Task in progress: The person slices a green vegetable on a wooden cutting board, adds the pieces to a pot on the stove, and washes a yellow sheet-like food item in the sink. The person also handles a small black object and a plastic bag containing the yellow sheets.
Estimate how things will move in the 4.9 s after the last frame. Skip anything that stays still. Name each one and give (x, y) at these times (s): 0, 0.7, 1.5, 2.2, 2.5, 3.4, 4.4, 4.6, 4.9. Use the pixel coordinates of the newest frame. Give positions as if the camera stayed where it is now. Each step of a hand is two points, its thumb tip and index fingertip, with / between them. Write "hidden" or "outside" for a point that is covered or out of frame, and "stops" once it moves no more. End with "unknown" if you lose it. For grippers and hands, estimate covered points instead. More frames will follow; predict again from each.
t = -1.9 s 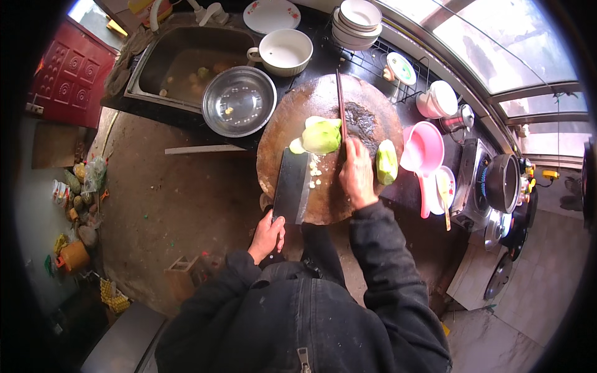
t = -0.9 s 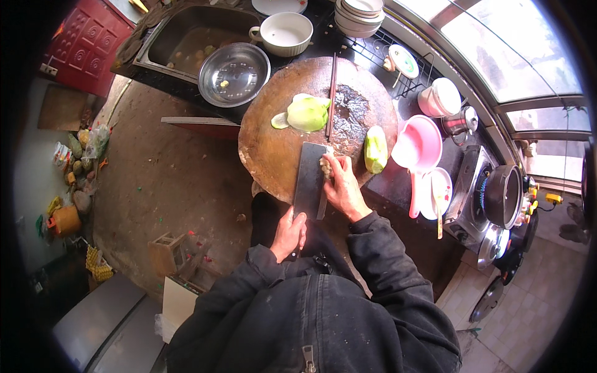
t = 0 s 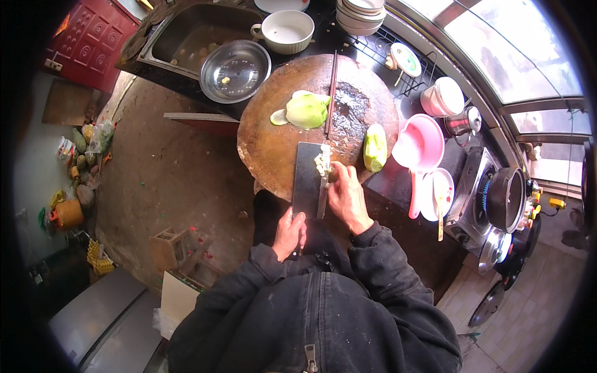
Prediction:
black cleaver: (310, 182) (317, 177) (522, 198) (372, 130) (325, 139) (313, 135) stops
chopped white garlic pieces: (323, 161) (330, 158) (525, 185) hidden hidden hidden hidden hidden hidden
handful of small pale yellow pieces: (226, 80) (226, 80) (226, 80) (226, 80) (226, 80) (240, 77) (275, 69) (282, 67) (283, 73)
left hand: (304, 214)/(304, 218) (305, 213)/(306, 213) (514, 204)/(508, 204) (336, 173)/(332, 158) (300, 171)/(303, 162) (240, 78)/(244, 75) (279, 60)/(284, 64) (283, 62)/(288, 65) (284, 69)/(288, 72)
right hand: (334, 186)/(335, 164) (340, 162)/(344, 147) (522, 193)/(524, 183) (455, 131)/(450, 122) (318, 82)/(319, 87) (324, 53)/(328, 46) (306, 56)/(308, 49) (327, 58)/(327, 55) (335, 71)/(346, 55)

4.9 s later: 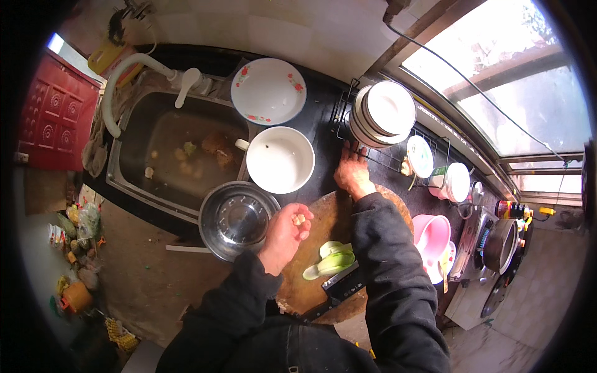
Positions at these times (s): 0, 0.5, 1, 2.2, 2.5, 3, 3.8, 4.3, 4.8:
handful of small pale yellow pieces: (299, 219) (300, 225) hidden (307, 231) hidden hidden (291, 228) (293, 216) (286, 217)
left hand: (296, 206)/(303, 212) (301, 213)/(309, 221) (324, 193)/(328, 205) (312, 213)/(318, 222) (293, 217)/(300, 226) (291, 215)/(298, 226) (291, 211)/(298, 218) (291, 203)/(301, 201) (284, 203)/(295, 199)
right hand: (340, 168)/(348, 142) (338, 169)/(356, 151) (348, 168)/(366, 143) (315, 115)/(313, 106) (323, 107)/(331, 102) (334, 162)/(336, 162) (329, 170)/(328, 165) (338, 179)/(338, 174) (321, 186)/(321, 183)

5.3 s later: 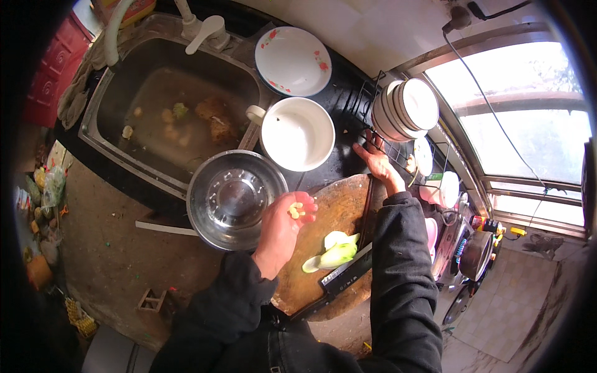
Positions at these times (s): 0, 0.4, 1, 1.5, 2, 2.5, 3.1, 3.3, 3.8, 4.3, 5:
handful of small pale yellow pieces: (296, 210) (295, 218) (306, 222) (289, 231) (287, 217) (373, 274) (488, 248) hidden hidden hidden hidden
light blue pot lid with brown knob: hidden hidden hidden hidden hidden (469, 268) (469, 268) (469, 268) (469, 268) (471, 268) (456, 259)
left hand: (293, 194)/(305, 199) (292, 204)/(305, 208) (301, 207)/(314, 210) (285, 216)/(299, 217) (278, 204)/(294, 200) (379, 259)/(384, 260) (502, 237)/(494, 244) (506, 231)/(499, 233) (497, 252)/(490, 248) (480, 262)/(487, 248) (467, 280)/(469, 272)
right hand: (353, 147)/(368, 130) (354, 144)/(367, 127) (362, 157)/(363, 151) (344, 153)/(349, 146) (342, 164)/(342, 159) (411, 297)/(416, 289) (407, 335)/(400, 339) (413, 330)/(407, 335) (448, 302)/(448, 308) (468, 281)/(469, 282) (464, 261)/(467, 258)

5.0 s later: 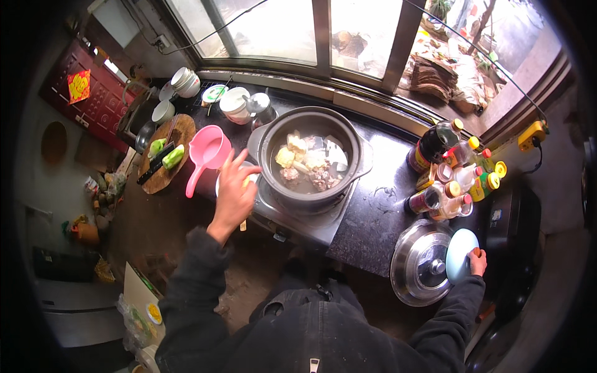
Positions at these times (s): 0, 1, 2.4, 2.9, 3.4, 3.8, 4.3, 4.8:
light blue pot lid with brown knob: (463, 256) (465, 261) (311, 152) (314, 152) (305, 152) stops
dark clay cooking pot: (311, 159) (311, 159) (287, 166) stops
left hand: (250, 183)/(256, 170) (268, 154)/(273, 157) (185, 218)/(190, 218) (221, 221)/(223, 223) (234, 203)/(227, 203) (216, 191)/(213, 190) (215, 224)/(207, 222) (188, 246)/(189, 250)
right hand: (469, 254)/(481, 249) (475, 265)/(482, 260) (317, 147)/(320, 117) (323, 150)/(326, 118) (314, 149)/(326, 115) (329, 184)/(331, 193) (296, 249)/(291, 247) (233, 265)/(223, 258)

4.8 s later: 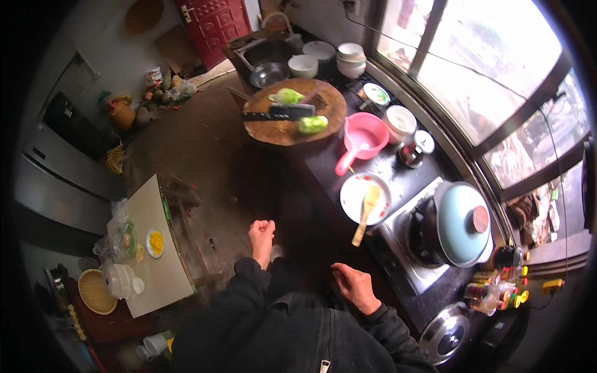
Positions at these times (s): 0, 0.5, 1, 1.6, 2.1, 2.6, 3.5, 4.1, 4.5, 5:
large white cup with handle: (303, 65) (303, 65) (303, 65) (327, 88) (308, 65) (265, 47) (278, 52) (269, 49) (256, 37) (255, 41)
left hand: (271, 221)/(268, 224) (161, 215)/(168, 217) (181, 125)/(187, 128) (237, 76)/(239, 80) (273, 53)/(277, 51) (255, 53)/(252, 61) (268, 60)/(270, 64) (265, 48)/(263, 52) (249, 52)/(247, 50) (251, 43)/(248, 47)
right hand: (338, 275)/(333, 265) (222, 190)/(210, 177) (266, 87)/(267, 85) (328, 97)/(330, 102) (313, 71)/(317, 74) (285, 59)/(286, 64) (284, 52)/(290, 60) (271, 68)/(274, 67) (278, 50)/(281, 50) (275, 62)/(279, 56)

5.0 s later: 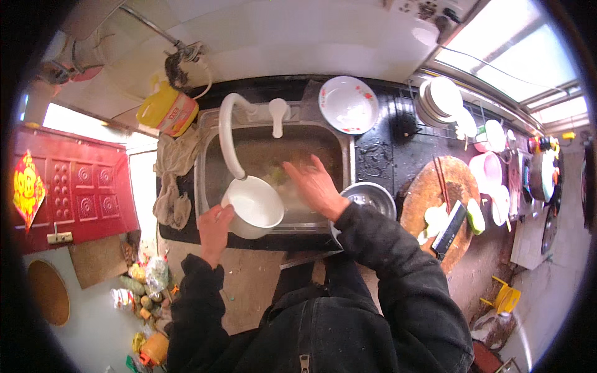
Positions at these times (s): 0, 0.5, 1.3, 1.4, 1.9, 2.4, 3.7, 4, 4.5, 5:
large white cup with handle: (253, 206) (391, 157) (389, 156) (386, 161) stops
left hand: (230, 207)/(232, 215) (354, 151)/(356, 157) (366, 160)/(361, 165) (355, 163)/(353, 161) (225, 254)/(225, 254) (244, 253)/(243, 251) (257, 253)/(256, 251) (260, 254)/(259, 252) (261, 254)/(260, 252) (264, 253)/(264, 252)
right hand: (300, 183)/(292, 168) (384, 219)/(391, 204) (348, 226)/(345, 221) (331, 222)/(329, 217) (282, 195)/(284, 192) (276, 194)/(287, 187) (280, 201)/(284, 185) (282, 201)/(287, 182) (285, 198)/(287, 185) (291, 202)/(289, 183)

